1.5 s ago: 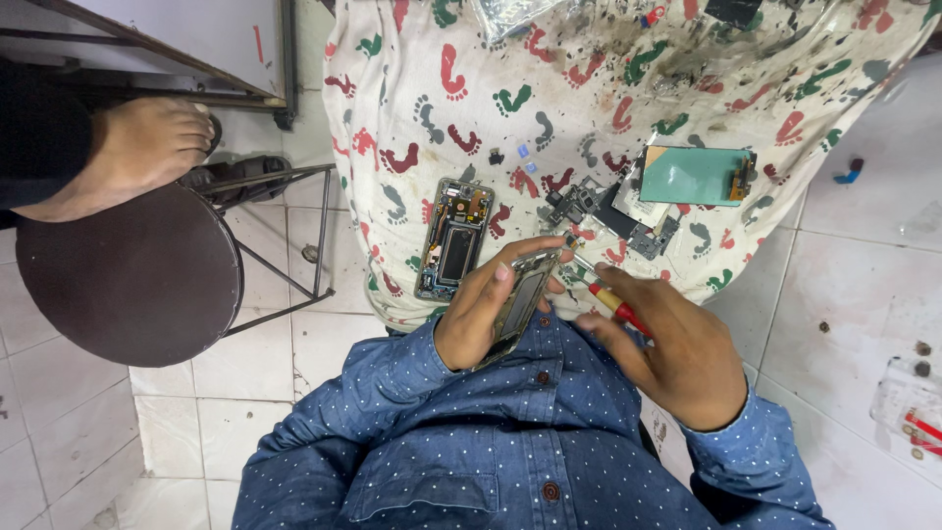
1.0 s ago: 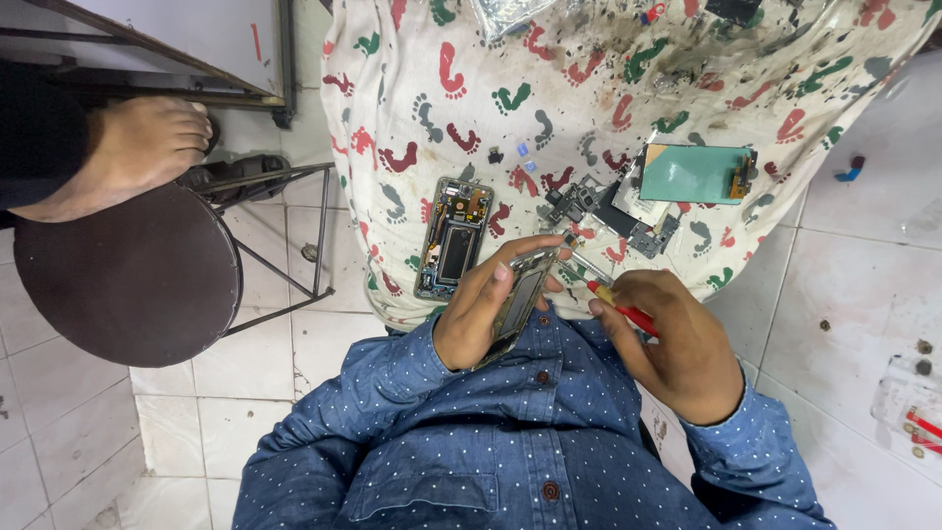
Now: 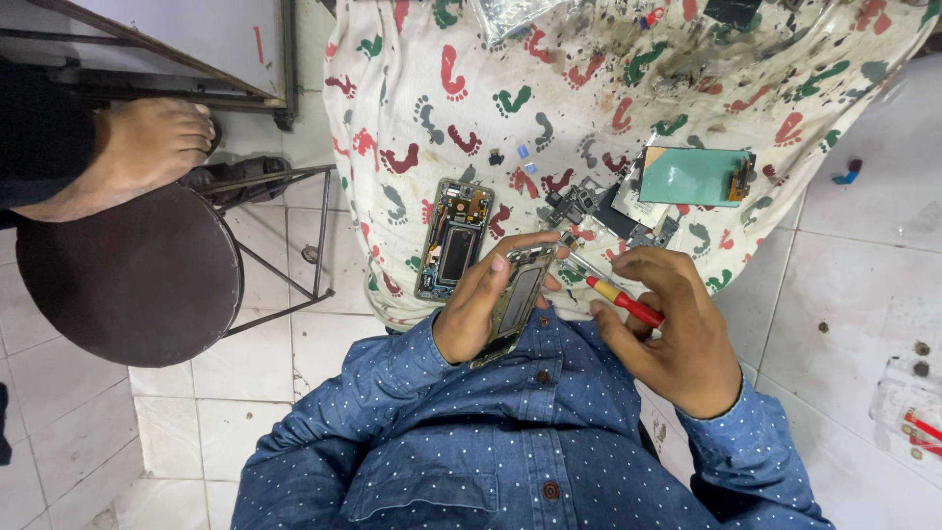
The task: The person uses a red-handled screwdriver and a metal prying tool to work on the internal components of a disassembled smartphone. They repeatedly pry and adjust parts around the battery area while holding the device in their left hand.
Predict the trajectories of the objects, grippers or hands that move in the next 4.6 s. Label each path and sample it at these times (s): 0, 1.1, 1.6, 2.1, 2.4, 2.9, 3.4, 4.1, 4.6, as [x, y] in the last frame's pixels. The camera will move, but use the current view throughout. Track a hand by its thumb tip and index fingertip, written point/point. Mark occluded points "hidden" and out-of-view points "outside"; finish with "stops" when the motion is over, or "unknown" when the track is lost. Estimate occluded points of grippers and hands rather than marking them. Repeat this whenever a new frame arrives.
left hand: [495, 252]/[553, 239] [494, 253]/[551, 238] [492, 253]/[548, 239] [490, 252]/[548, 237] [466, 225]/[542, 224] [474, 238]/[551, 237] [498, 277]/[554, 249] stops
right hand: [603, 311]/[632, 265] [613, 290]/[620, 274] [597, 312]/[621, 273] [602, 306]/[625, 278] [617, 299]/[651, 275] [607, 282]/[643, 259] [597, 330]/[614, 302] [620, 303]/[644, 274] [612, 309]/[643, 273]

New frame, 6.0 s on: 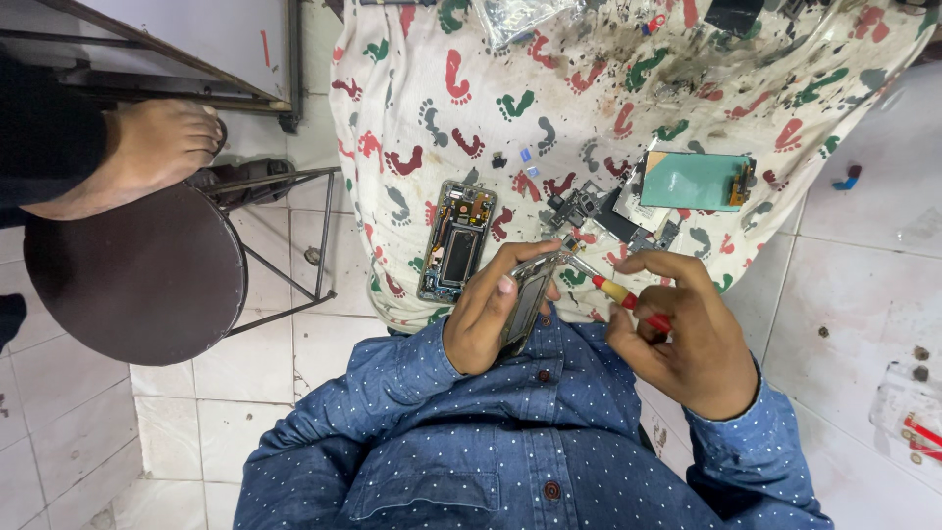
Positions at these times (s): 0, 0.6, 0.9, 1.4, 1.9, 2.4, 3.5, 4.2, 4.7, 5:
smartphone frame with silver plate: [527, 303] [510, 300] [511, 304] [508, 290] [514, 297] [512, 311] [514, 321] stops
red-handled screwdriver: [618, 293] [630, 295] [620, 308] [602, 323] [601, 293] [604, 296] [603, 314] [592, 307] stops
left hand: [504, 276]/[554, 245] [473, 232]/[540, 236] [471, 237]/[538, 240] [466, 221]/[536, 216] [485, 241]/[549, 229] [487, 246]/[556, 264] [521, 278]/[543, 271] [512, 281]/[537, 271] [513, 283]/[518, 272] [520, 275]/[525, 271]
right hand: [612, 314]/[644, 292] [632, 305]/[666, 290] [622, 316]/[632, 302] [599, 333]/[612, 309] [597, 300]/[605, 278] [604, 309]/[610, 285] [607, 320]/[614, 304] [597, 316]/[602, 301] [595, 309]/[600, 295] [602, 304]/[604, 290]

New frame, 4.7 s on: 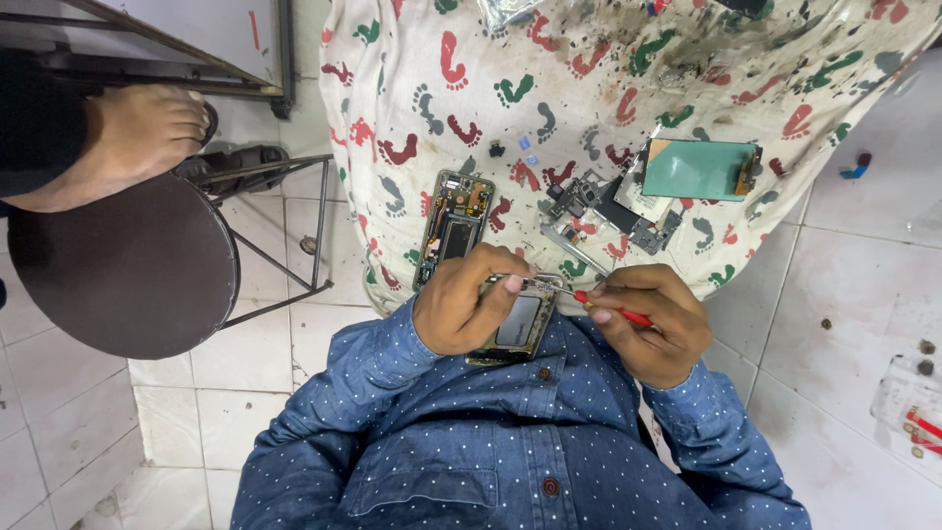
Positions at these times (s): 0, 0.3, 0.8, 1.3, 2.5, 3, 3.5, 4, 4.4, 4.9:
smartphone frame with silver plate: [514, 317] [517, 315] [523, 311] [521, 307] [525, 306] [526, 306] [524, 306] [532, 307] [541, 309] [542, 308]
red-handled screwdriver: [593, 300] [598, 298] [619, 293] [615, 293] [597, 258] [598, 264] [614, 288] [611, 304] [622, 309] [623, 305]
left hand: [514, 279]/[519, 268] [520, 272]/[525, 267] [530, 281]/[529, 255] [528, 271]/[526, 258] [526, 257]/[524, 253] [511, 257]/[513, 257] [515, 243]/[533, 231] [515, 253]/[545, 241] [542, 278]/[563, 245] [548, 287]/[568, 245]
right hand: [597, 306]/[602, 292] [604, 301]/[606, 287] [621, 292]/[626, 279] [616, 293]/[619, 279] [609, 265]/[615, 238] [609, 278]/[620, 247] [602, 294]/[634, 280] [606, 313]/[634, 294] [620, 325]/[653, 297] [621, 326]/[636, 298]

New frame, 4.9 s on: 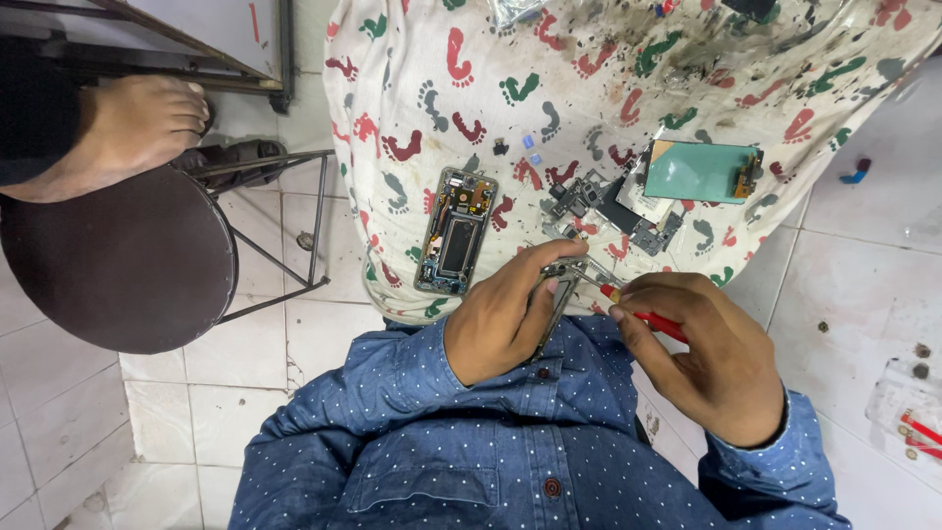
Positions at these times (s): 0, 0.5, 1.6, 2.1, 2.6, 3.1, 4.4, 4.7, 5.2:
red-handled screwdriver: [627, 302] [619, 299] [622, 290] [621, 292] [622, 294] [622, 295] [620, 300] [651, 298] [637, 304]
right hand: [625, 322]/[641, 294] [613, 324]/[635, 319] [616, 304]/[644, 262] [618, 326]/[623, 297] [624, 325]/[629, 300] [612, 330]/[635, 293] [615, 322]/[632, 302] [651, 302]/[714, 287] [637, 306]/[697, 293]

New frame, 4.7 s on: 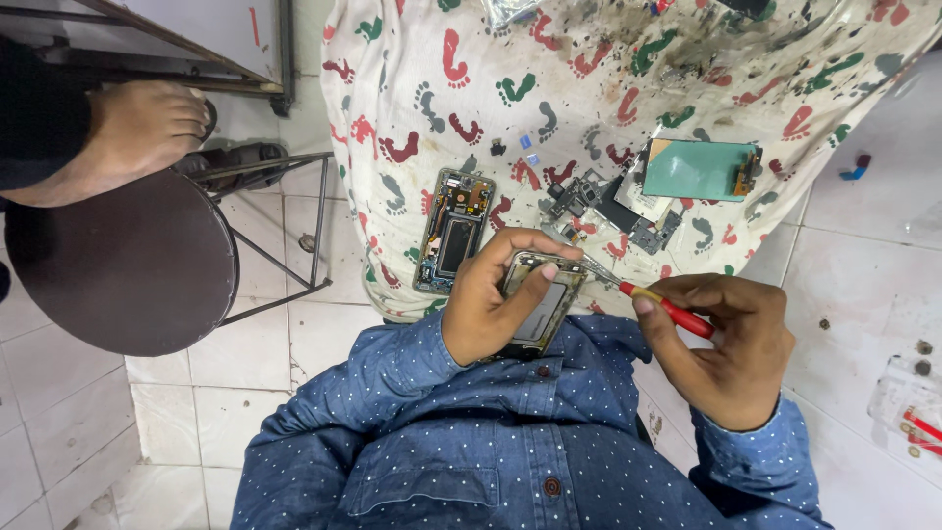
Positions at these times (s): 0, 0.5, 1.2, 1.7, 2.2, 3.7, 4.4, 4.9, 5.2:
red-handled screwdriver: [648, 297] [635, 303] [662, 293] [647, 321] [620, 317] [630, 307] stops
left hand: [548, 267]/[558, 248] [550, 272]/[559, 249] [558, 296]/[568, 277] [565, 292]/[579, 266] [557, 281]/[571, 259] stops
right hand: [648, 302]/[710, 286] [634, 305]/[693, 292] [668, 299]/[726, 267] [635, 341]/[672, 353] [615, 357]/[623, 348] [620, 320]/[640, 295] [635, 314]/[669, 285] [632, 329]/[642, 313] [618, 324]/[653, 282]

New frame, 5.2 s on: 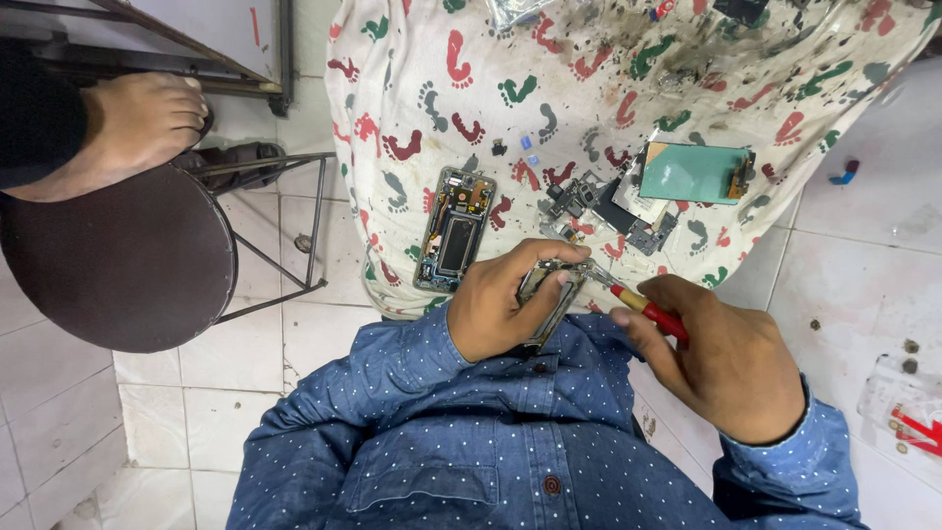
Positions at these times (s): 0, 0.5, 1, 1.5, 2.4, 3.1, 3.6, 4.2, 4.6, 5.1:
smartphone frame with silver plate: [543, 305] [539, 300] [547, 302] [543, 300] [520, 301] [518, 305] [518, 307] [515, 314] [517, 317] [535, 321]
red-handled screwdriver: [634, 302] [650, 259] [614, 263] [619, 262] [597, 287] [599, 221] stops
metal prying tool: [590, 262] [590, 262] [590, 262] [590, 262] [590, 262] [651, 337] [601, 350] [609, 338] [620, 349] [699, 358]
left hand: [560, 279]/[576, 252] [554, 273]/[570, 245] [566, 273]/[566, 249] [557, 270]/[558, 246] [544, 276]/[545, 246] [515, 249]/[536, 251] [513, 247]/[541, 255] [514, 249]/[540, 265] [518, 250]/[545, 271] [561, 329]/[559, 304]
right hand: [621, 322]/[656, 281] [653, 268]/[674, 253] [627, 269]/[641, 255] [630, 266]/[647, 252] [612, 277]/[620, 271] [608, 316]/[628, 314] [568, 313]/[572, 316] [572, 312]/[579, 322] [570, 316]/[591, 324] [608, 349]/[646, 333]

